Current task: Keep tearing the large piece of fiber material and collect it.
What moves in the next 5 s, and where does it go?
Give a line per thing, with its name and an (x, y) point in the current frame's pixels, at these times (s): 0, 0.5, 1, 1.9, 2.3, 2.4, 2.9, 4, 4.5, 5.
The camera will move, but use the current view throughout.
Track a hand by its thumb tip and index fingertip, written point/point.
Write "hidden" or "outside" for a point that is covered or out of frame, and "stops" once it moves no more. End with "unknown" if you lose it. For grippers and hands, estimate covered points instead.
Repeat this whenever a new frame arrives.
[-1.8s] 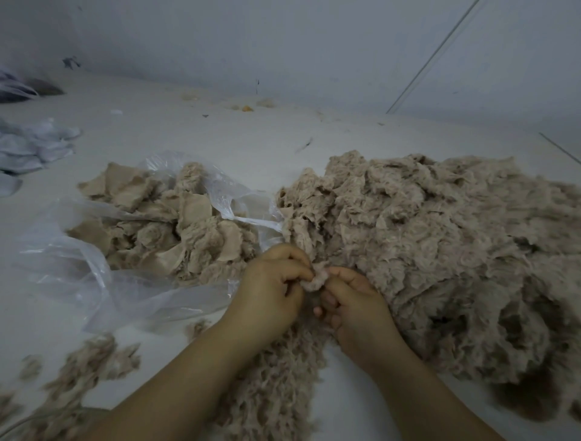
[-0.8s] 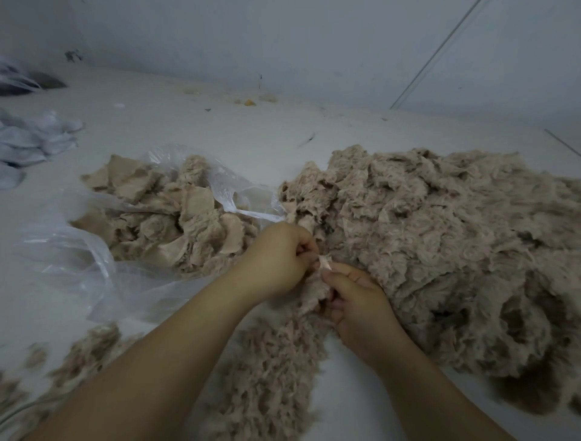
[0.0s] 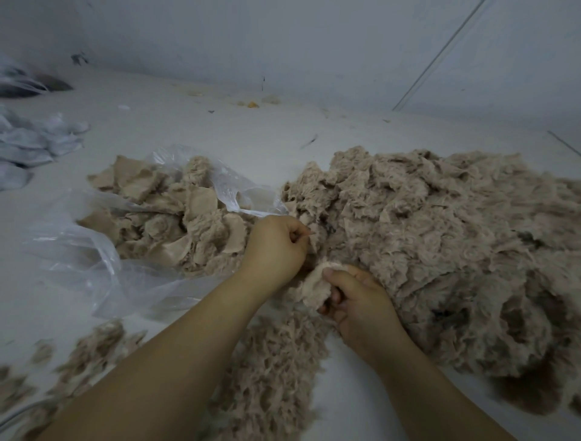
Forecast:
beige fiber piece: (316, 286) (317, 281) (315, 290) (318, 270) (316, 273) (303, 263) (219, 238) stops
beige fiber piece: hidden hidden hidden hidden hidden hidden hidden (326, 260) (306, 246) (314, 253)
left hand: (305, 235)/(311, 238) (307, 272)/(305, 286) (297, 281)/(293, 300) (301, 253)/(305, 270) (297, 254)/(299, 269) (281, 243)/(283, 256) (289, 245)/(275, 226) (309, 258)/(328, 250) (281, 226)/(262, 246) (300, 243)/(283, 260)
right hand: (322, 269)/(328, 287) (327, 271)/(316, 274) (320, 266)/(322, 280) (320, 283)/(310, 270) (310, 274)/(305, 277) (315, 272)/(314, 282) (318, 272)/(311, 277) (331, 262)/(323, 277) (333, 256)/(320, 274) (333, 254)/(323, 273)

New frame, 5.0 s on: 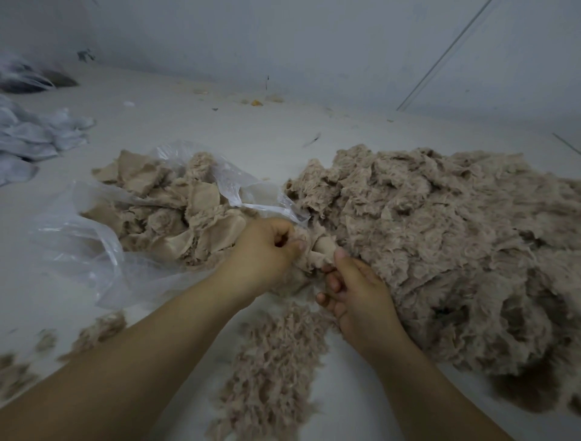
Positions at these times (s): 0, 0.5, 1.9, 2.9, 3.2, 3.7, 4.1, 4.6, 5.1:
beige fiber piece: (315, 249) (314, 244) (322, 238) (320, 270) (317, 273) (315, 286) (310, 284) (318, 276) (317, 273)
left hand: (301, 239)/(284, 254) (285, 227)/(281, 249) (316, 253)/(339, 249) (314, 250)/(312, 253) (312, 242)/(312, 231) (319, 259)/(323, 241) (307, 243)/(308, 251) (288, 243)/(300, 245) (302, 244)/(298, 254)
right hand: (334, 250)/(323, 268) (330, 257)/(331, 269) (338, 245)/(313, 262) (327, 262)/(318, 263) (325, 271)/(314, 269) (318, 268)/(299, 263) (318, 259)/(301, 264) (332, 255)/(313, 251) (336, 253)/(315, 250)

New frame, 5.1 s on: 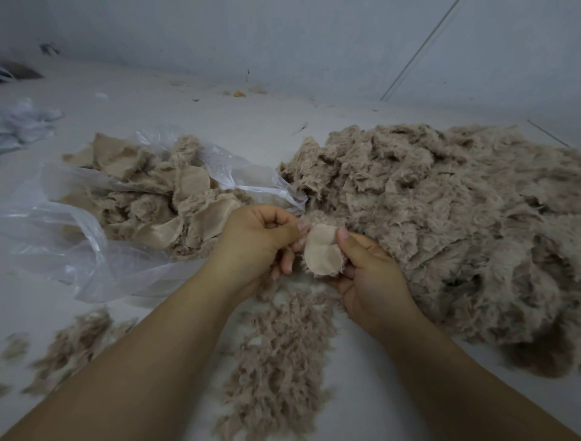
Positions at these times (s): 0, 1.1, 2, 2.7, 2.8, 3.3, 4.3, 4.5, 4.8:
beige fiber piece: (323, 251) (324, 245) hidden (209, 220) stops
beige fiber piece: hidden hidden (311, 239) (329, 226) (335, 226) (332, 238) (332, 240) (330, 235) (335, 239)
left hand: (303, 224)/(300, 235) (312, 229)/(311, 242) (235, 213)/(239, 221) (324, 224)/(314, 235) (325, 221)/(326, 231) (335, 250)/(321, 267) (332, 240)/(318, 237) (332, 249)/(317, 243) (340, 239)/(320, 242)
right hand: (339, 231)/(315, 232) (344, 227)/(322, 246) (337, 234)/(321, 225) (327, 234)/(315, 233) (326, 231)/(318, 232) (333, 237)/(337, 248) (334, 237)/(326, 243) (332, 231)/(325, 241) (328, 243)/(333, 255)

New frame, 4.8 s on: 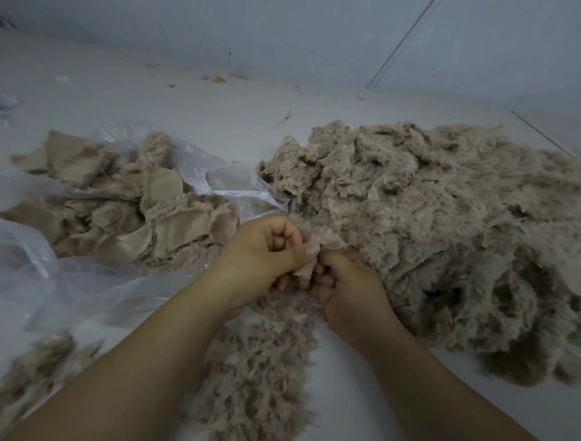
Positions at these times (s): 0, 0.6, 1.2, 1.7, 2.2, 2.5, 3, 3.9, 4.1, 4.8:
beige fiber piece: (316, 248) (304, 246) (301, 251) (298, 251) (296, 256) (294, 253) (294, 261) (291, 265) (288, 255) (222, 247)
left hand: (320, 251)/(300, 253) (307, 250)/(303, 246) (289, 249)/(296, 244) (303, 238)/(284, 252) (285, 276)/(290, 251) (257, 317)/(270, 311) (294, 246)/(287, 267) (298, 238)/(287, 264) (287, 228)/(275, 253) (205, 230)/(214, 236)
right hand: (310, 250)/(314, 265) (297, 255)/(301, 264) (306, 251)/(303, 249) (312, 241)/(296, 248) (300, 252)/(302, 237) (301, 253)/(303, 235) (301, 252)/(291, 257) (305, 243)/(295, 260) (294, 252)/(299, 267) (286, 270)/(285, 278)

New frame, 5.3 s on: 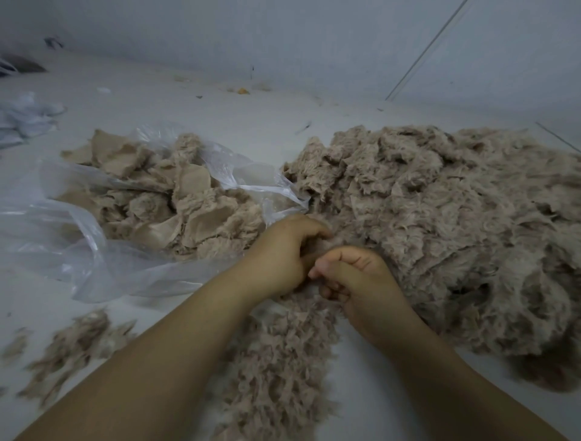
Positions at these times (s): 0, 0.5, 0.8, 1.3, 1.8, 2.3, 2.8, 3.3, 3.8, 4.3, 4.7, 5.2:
beige fiber piece: (322, 240) (342, 236) (336, 240) (330, 240) (324, 265) (328, 249) (315, 238) (321, 260) (324, 259) (325, 261) (315, 232) (274, 229)
left hand: (314, 257)/(329, 232) (311, 244)/(326, 249) (304, 235)/(325, 220) (318, 236)/(326, 234) (276, 208)/(286, 204) (343, 253)/(333, 228) (307, 220)/(308, 235) (300, 220)/(303, 230) (318, 273)/(301, 290) (324, 268)/(318, 272) (302, 230)/(305, 240) (236, 221)/(240, 233)
right hand: (312, 268)/(310, 273) (339, 229)/(317, 252) (329, 239)/(320, 249) (308, 252)/(302, 249) (334, 260)/(342, 274) (330, 241)/(332, 262) (333, 251)/(328, 252) (323, 246)/(311, 264) (327, 244)/(319, 261) (327, 236)/(311, 268) (340, 233)/(324, 253) (318, 252)/(311, 260)

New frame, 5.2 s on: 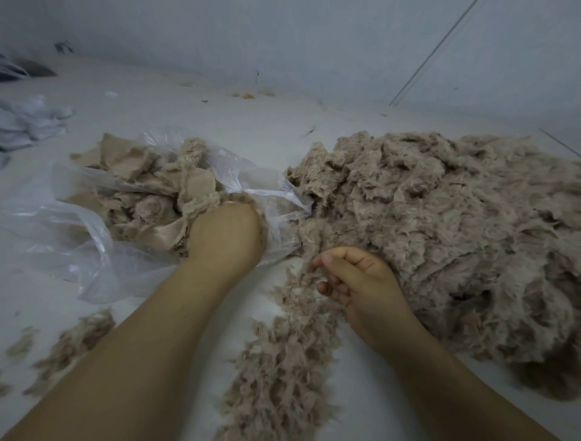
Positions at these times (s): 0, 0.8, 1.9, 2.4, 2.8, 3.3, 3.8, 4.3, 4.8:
beige fiber piece: (277, 232) (214, 227) stops
beige fiber piece: (315, 236) (328, 245) (318, 243) (313, 260) (319, 248) (331, 258) (334, 252) (269, 209) (258, 218)
left hand: (240, 224)/(244, 236) (327, 234)/(317, 239) (320, 239)/(327, 212) (306, 220)/(304, 218) (347, 257)/(299, 269) (328, 239)/(326, 262) (313, 295)/(307, 296) (268, 205)/(272, 210) (304, 256)/(330, 254)
right hand: (320, 256)/(313, 263) (337, 234)/(317, 245) (323, 247)/(311, 262) (318, 257)/(317, 266) (328, 247)/(325, 260) (332, 245)/(315, 252) (334, 244)/(323, 244) (340, 238)/(336, 261) (363, 230)/(351, 254)

